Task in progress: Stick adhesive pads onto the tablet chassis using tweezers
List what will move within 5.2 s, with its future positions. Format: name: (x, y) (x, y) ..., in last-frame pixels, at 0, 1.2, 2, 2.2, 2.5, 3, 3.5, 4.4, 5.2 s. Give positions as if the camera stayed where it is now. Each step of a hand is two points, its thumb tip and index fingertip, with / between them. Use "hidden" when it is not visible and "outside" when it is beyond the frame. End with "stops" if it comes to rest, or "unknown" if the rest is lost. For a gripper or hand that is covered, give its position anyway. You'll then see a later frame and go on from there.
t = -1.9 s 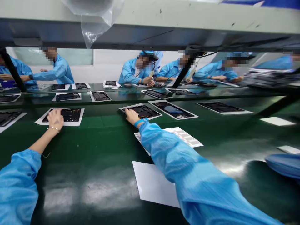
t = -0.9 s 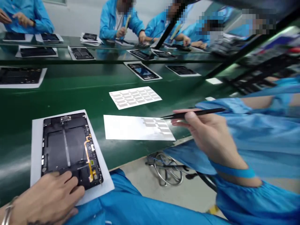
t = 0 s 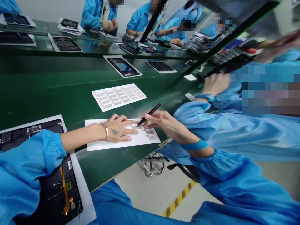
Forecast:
black tablet chassis on white liner: (45, 178) (58, 180) (70, 181) stops
black tweezers: (149, 115) (110, 109) (54, 115) (54, 115) (54, 115) (58, 106) (60, 106) (54, 114) (55, 114)
small silver adhesive pad: (141, 124) (94, 126) (55, 135) (54, 134) (55, 134) (56, 122) (62, 121) (54, 135) (56, 134)
left hand: (130, 139)/(136, 134) (44, 134)/(48, 131) (39, 144)/(50, 138) (39, 144)/(50, 138) (40, 144)/(50, 138) (39, 142)/(52, 136) (52, 138)/(67, 132) (36, 142)/(49, 138) (38, 141)/(53, 137)
right hand: (142, 115)/(141, 120) (96, 112)/(91, 116) (43, 119)/(58, 124) (43, 119)/(58, 124) (43, 119)/(58, 124) (48, 107)/(61, 113) (51, 106)/(62, 111) (42, 117)/(59, 124) (43, 118)/(58, 123)

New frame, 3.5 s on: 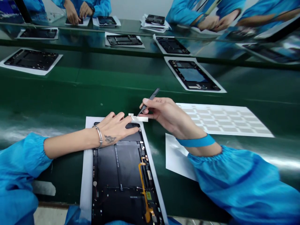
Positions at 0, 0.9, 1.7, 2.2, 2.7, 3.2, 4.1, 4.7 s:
black tweezers: (148, 103) (139, 109) (139, 109) (145, 113) (140, 121) (140, 122) (158, 116) (166, 108)
small silver adhesive pad: (139, 118) (131, 129) (131, 128) (131, 128) (128, 128) (127, 128) (130, 128) (130, 124)
left hand: (121, 130)/(135, 130) (110, 127)/(119, 129) (110, 127)/(121, 128) (109, 128)/(121, 128) (109, 128)/(120, 128) (110, 129)/(119, 128) (108, 128)/(124, 127) (118, 127)/(134, 126)
right hand: (139, 99)/(145, 108) (128, 109)/(137, 120) (127, 109)/(134, 118) (134, 114)/(134, 119) (129, 122)/(126, 126) (129, 122)/(127, 127) (148, 116)/(146, 121) (152, 110)/(148, 115)

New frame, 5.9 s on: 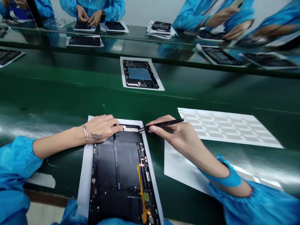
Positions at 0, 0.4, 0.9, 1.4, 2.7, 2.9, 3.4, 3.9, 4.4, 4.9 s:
black tablet chassis on white liner: (119, 175) (122, 174) (122, 175) (116, 182) (180, 53) (174, 58) (125, 57) stops
black tweezers: (162, 124) (180, 115) (153, 136) (141, 135) outside (287, 119) (221, 108) (214, 116) stops
left hand: (112, 129)/(121, 129) (124, 125)/(127, 124) (128, 126)/(136, 119) (116, 125)/(128, 115) (152, 56)/(149, 52) (149, 60)/(145, 53) (152, 169)/(164, 149) (158, 177)/(167, 164) (158, 175)/(169, 164) (157, 174)/(167, 164)
right hand: (148, 127)/(147, 132) (166, 113)/(160, 114) (145, 133)/(138, 129) (134, 131)/(127, 128) (299, 112)/(273, 102) (275, 112)/(247, 102) (215, 105)/(195, 107) (200, 113)/(193, 115) (203, 114)/(192, 115) (203, 114)/(192, 115)

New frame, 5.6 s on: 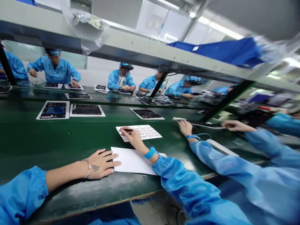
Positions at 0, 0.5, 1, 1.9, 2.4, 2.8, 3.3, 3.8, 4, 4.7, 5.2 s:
black tablet chassis on white liner: (147, 114) (144, 111) (140, 110) (81, 161) (102, 153) stops
black tweezers: (127, 130) hidden hidden (196, 135) (184, 149) (171, 146) (169, 146) (168, 145) (170, 145) (168, 144) (167, 145)
left hand: (114, 171)/(120, 164) (114, 174)/(122, 164) (113, 152)/(118, 143) (70, 187)/(72, 188) (121, 182)/(131, 174) (149, 163)/(153, 163) (152, 163)/(159, 163) stops
right hand: (121, 130)/(120, 131) (134, 110)/(136, 108) (127, 110)/(129, 109) (182, 131)/(174, 128) (180, 147)/(171, 148) (166, 144)/(163, 150) (165, 144)/(163, 150) (163, 144)/(163, 151) stops

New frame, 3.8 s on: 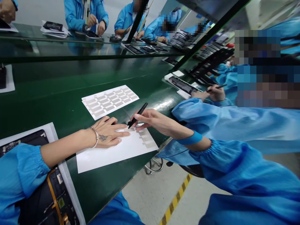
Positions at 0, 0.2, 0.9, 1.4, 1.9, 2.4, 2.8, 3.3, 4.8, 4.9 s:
black tablet chassis on white liner: (34, 183) (34, 183) (34, 183) (34, 183) (34, 183) outside outside outside outside outside
black tweezers: (138, 116) (140, 115) (138, 115) (137, 115) (149, 109) (37, 128) (40, 129) (40, 127) (43, 125) (43, 125)
small silver adhesive pad: (131, 129) (131, 129) (131, 129) (132, 129) (130, 120) (35, 152) (41, 150) (43, 149) stops
left hand: (120, 139)/(128, 136) (120, 140)/(129, 136) (120, 140)/(129, 136) (120, 140)/(129, 136) (103, 140)/(109, 131) (29, 159)/(37, 150) (26, 159)/(38, 153) (27, 159)/(37, 153) (24, 158)/(38, 151) (24, 159)/(38, 151)
right hand: (133, 116)/(132, 122) (134, 115)/(134, 122) (132, 115)/(133, 122) (132, 116)/(132, 122) (145, 102)/(140, 113) (18, 132)/(41, 136) (27, 131)/(47, 137) stops

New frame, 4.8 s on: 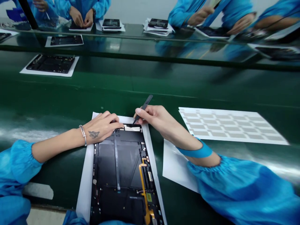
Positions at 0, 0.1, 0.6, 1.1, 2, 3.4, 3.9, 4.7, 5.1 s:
black tweezers: (143, 109) (143, 109) (141, 118) (141, 122) (160, 118) (149, 121) (147, 126) (171, 120) (182, 117)
left hand: (114, 128)/(122, 128) (113, 128)/(122, 128) (112, 129)/(121, 127) (112, 129)/(121, 127) (115, 129)/(126, 128) (108, 130)/(125, 131) (108, 129)/(123, 132) (119, 123)/(125, 124) (124, 125)/(128, 124)
right hand: (133, 108)/(136, 119) (132, 109)/(136, 119) (132, 118)/(130, 126) (132, 123)/(127, 127) (151, 117)/(146, 123) (142, 120)/(136, 127) (139, 128)/(134, 128) (161, 119)/(153, 126) (171, 114)/(161, 120)

